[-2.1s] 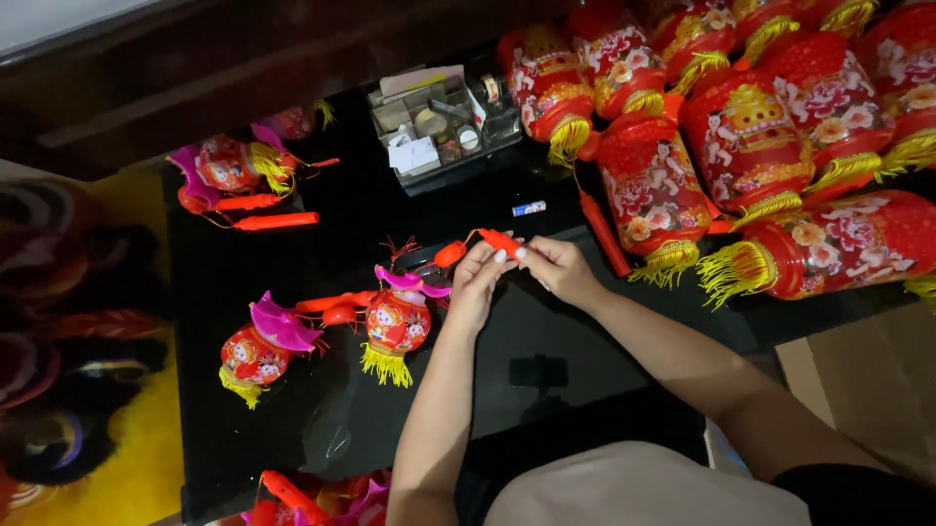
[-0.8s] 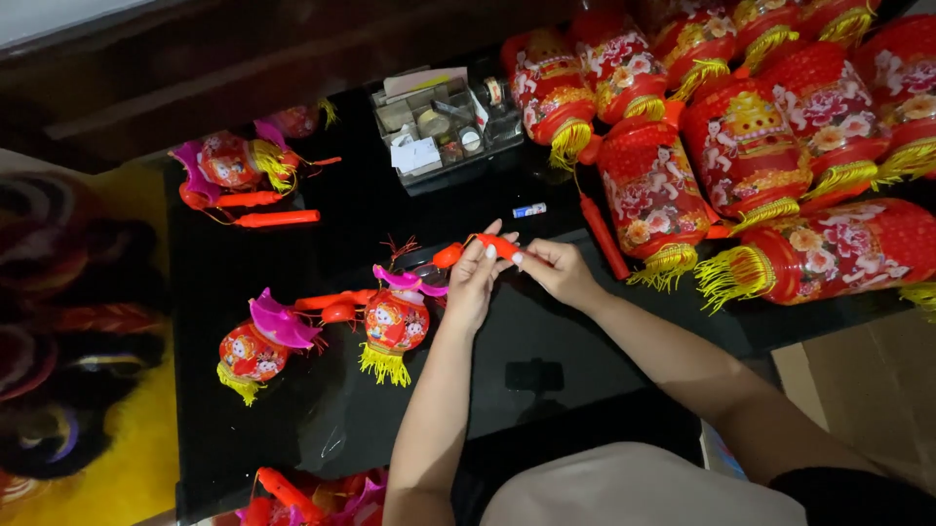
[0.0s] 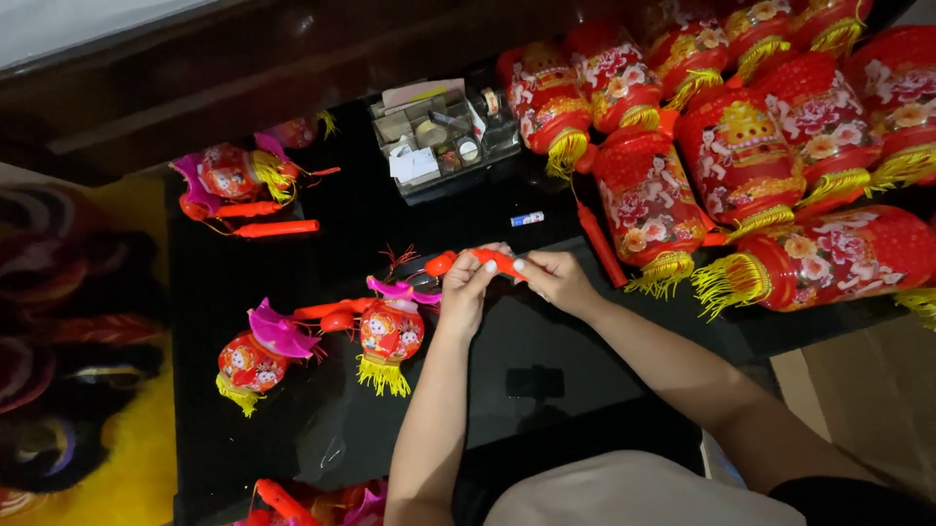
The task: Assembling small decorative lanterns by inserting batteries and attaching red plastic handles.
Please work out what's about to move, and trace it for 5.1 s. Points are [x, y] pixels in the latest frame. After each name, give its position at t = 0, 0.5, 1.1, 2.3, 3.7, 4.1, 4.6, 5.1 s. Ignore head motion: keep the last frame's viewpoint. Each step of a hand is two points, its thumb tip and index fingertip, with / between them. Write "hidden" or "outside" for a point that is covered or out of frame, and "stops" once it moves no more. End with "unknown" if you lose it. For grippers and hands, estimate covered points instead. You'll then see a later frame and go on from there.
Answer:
left hand: [494, 261]/[495, 242] [485, 259]/[485, 246] [472, 254]/[473, 241] [463, 252]/[465, 240] [468, 252]/[469, 242] [474, 255]/[475, 243] [457, 250]/[457, 250] [484, 254]/[469, 255]
right hand: [515, 265]/[523, 288] [510, 277]/[515, 261] [518, 270]/[534, 261] [527, 260]/[531, 254] [525, 260]/[526, 248] [522, 262]/[521, 257] [529, 258]/[525, 241] [508, 281]/[500, 266]

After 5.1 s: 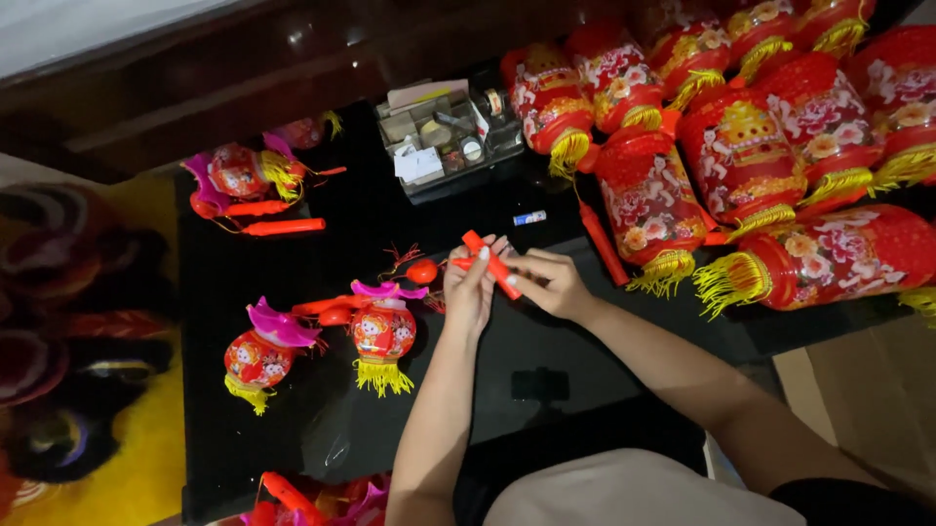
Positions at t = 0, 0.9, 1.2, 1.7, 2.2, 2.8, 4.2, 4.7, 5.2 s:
red plastic lantern handle: [493, 264] [496, 274] [508, 286] [502, 282] [501, 287] [491, 285] [500, 283] stops
blue and white battery: [529, 218] [529, 218] [529, 218] [529, 218] [529, 218] [529, 218] [507, 235] [513, 233] hidden
left hand: [487, 252]/[472, 253] [496, 258]/[481, 267] [522, 275]/[494, 278] [512, 273]/[488, 277] [519, 282]/[490, 281] [500, 285]/[472, 285] [520, 275]/[484, 284] stops
right hand: [510, 278]/[502, 263] [507, 247]/[509, 233] [517, 241]/[516, 236] [515, 241]/[509, 230] [527, 256]/[522, 216] [500, 243]/[499, 197] [524, 229]/[521, 210] [529, 226]/[526, 208] [513, 247]/[505, 244]

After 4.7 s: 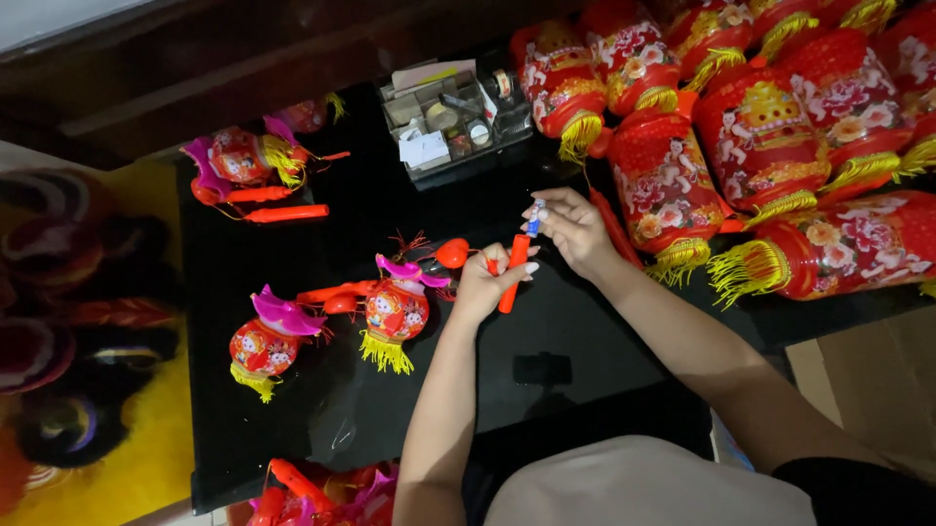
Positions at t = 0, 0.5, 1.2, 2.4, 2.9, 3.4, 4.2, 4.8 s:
red plastic lantern handle: [513, 273] [513, 274] [501, 243] stops
left hand: [535, 269]/[500, 276] [530, 266]/[497, 273] [463, 234]/[455, 237] [481, 232]/[474, 214] [477, 231]/[476, 214] [474, 229]/[473, 215] [481, 230]/[479, 214] [489, 235]/[481, 219]
right hand: [539, 212]/[536, 193] [522, 233]/[514, 230] [501, 257]/[496, 231] [511, 248]/[504, 236] [509, 253]/[501, 237] [511, 251]/[503, 233] [518, 241]/[505, 227] [508, 258]/[504, 233]

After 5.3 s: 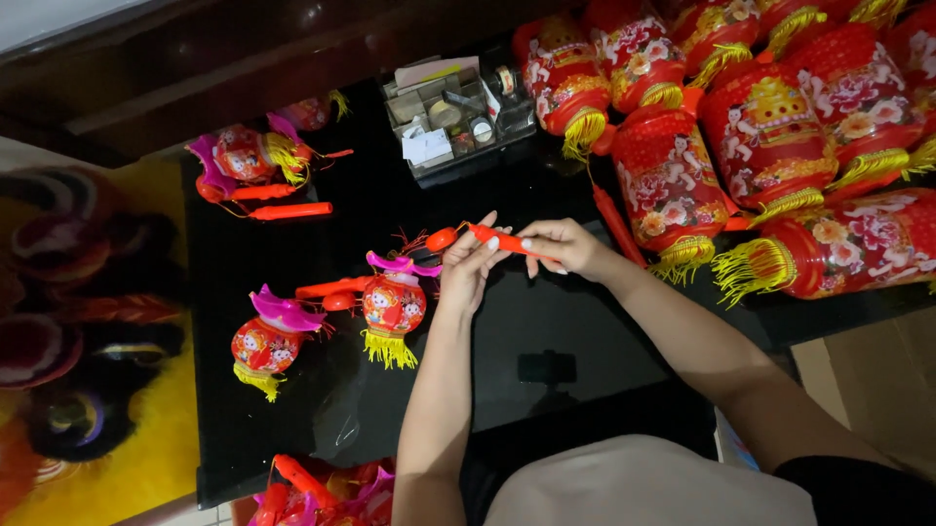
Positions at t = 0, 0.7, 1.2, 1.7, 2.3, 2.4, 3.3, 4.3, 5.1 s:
red plastic lantern handle: [512, 244] [510, 239] [512, 240] [519, 245] [514, 245] [522, 248] [515, 247] [523, 260] [522, 256]
small round red lantern with pink top and yellow tassel: [393, 302] [393, 302] [393, 302] [393, 302] [393, 302] [393, 302] [384, 289] [388, 272] [401, 268]
right hand: [524, 244]/[512, 247] [514, 253]/[509, 237] [519, 251]/[515, 238] [518, 248]/[517, 239] [520, 240]/[527, 268] [520, 238]/[527, 261] [521, 256]/[522, 251] [520, 244]/[506, 251] [527, 237]/[519, 277]

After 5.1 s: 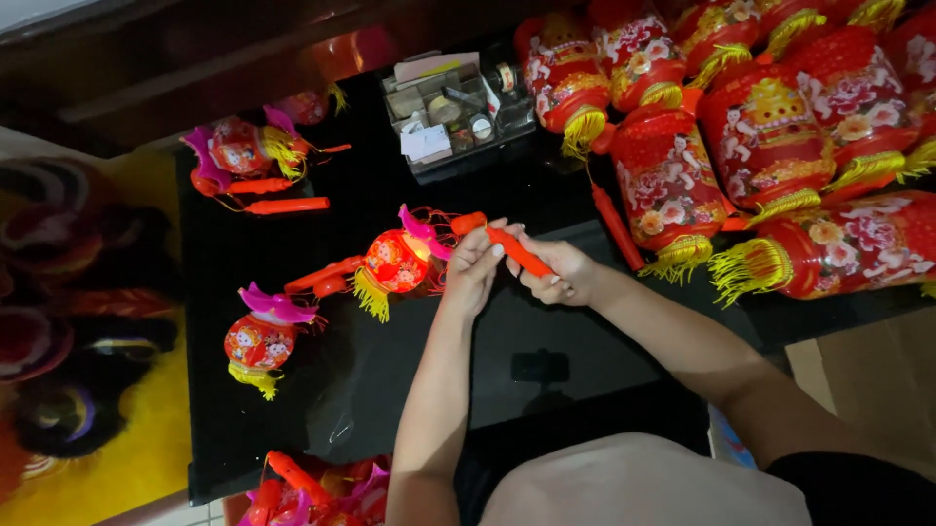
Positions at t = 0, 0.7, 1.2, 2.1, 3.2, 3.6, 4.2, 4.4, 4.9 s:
red plastic lantern handle: [519, 253] [534, 231] [534, 234] [533, 232] [537, 235] [536, 235] [575, 260] [587, 272] [551, 259]
small round red lantern with pink top and yellow tassel: [398, 260] [434, 239] [456, 244] [468, 270] [487, 260] [486, 265] [547, 313] [558, 327] [513, 295]
left hand: [505, 247]/[503, 217] [462, 250]/[408, 225] [454, 265]/[437, 224] [450, 279]/[470, 245] [461, 265]/[478, 238] [460, 262]/[480, 232] [519, 351]/[520, 292] [537, 344]/[541, 341] [526, 304]/[462, 250]
right hand: [524, 234]/[516, 273] [537, 215]/[533, 249] [539, 222]/[533, 247] [533, 222]/[531, 247] [537, 221]/[519, 230] [536, 223]/[516, 216] [581, 295]/[563, 268] [600, 321]/[583, 297] [548, 263]/[541, 234]

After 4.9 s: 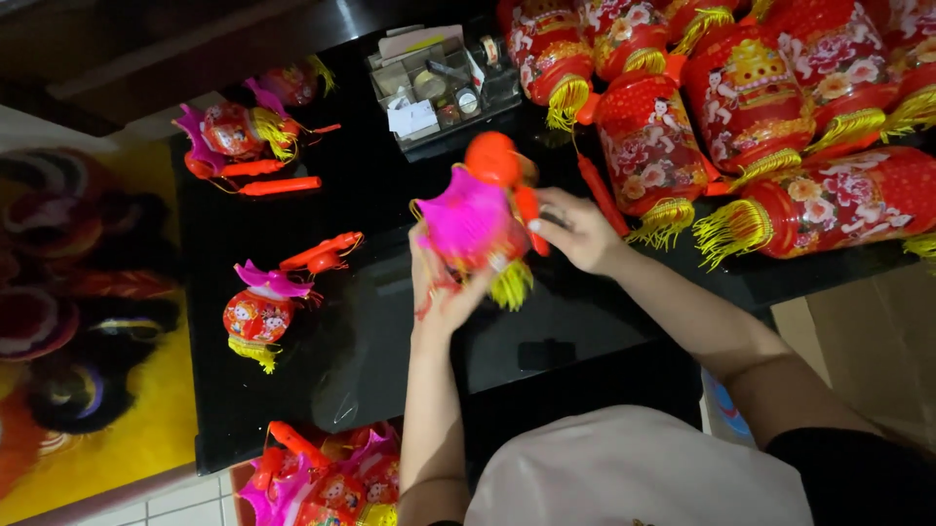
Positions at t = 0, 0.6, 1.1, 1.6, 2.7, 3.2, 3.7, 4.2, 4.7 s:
red plastic lantern handle: [531, 219] [516, 228] [518, 225] [520, 224] [501, 205] stops
small round red lantern with pink top and yellow tassel: [480, 237] [447, 246] [397, 195] stops
left hand: [506, 262]/[443, 213] [523, 262]/[507, 273] [512, 193]/[505, 191] [501, 204]/[510, 189] [470, 202]/[468, 188] [470, 201]/[467, 188] [468, 195]/[466, 184] stops
right hand: [529, 223]/[520, 195] [509, 218]/[502, 222] [514, 219]/[504, 220] [514, 216]/[502, 217] [514, 210]/[510, 198] [518, 206]/[519, 192] [519, 202]/[521, 186] [518, 204]/[523, 194] [515, 208]/[517, 202]

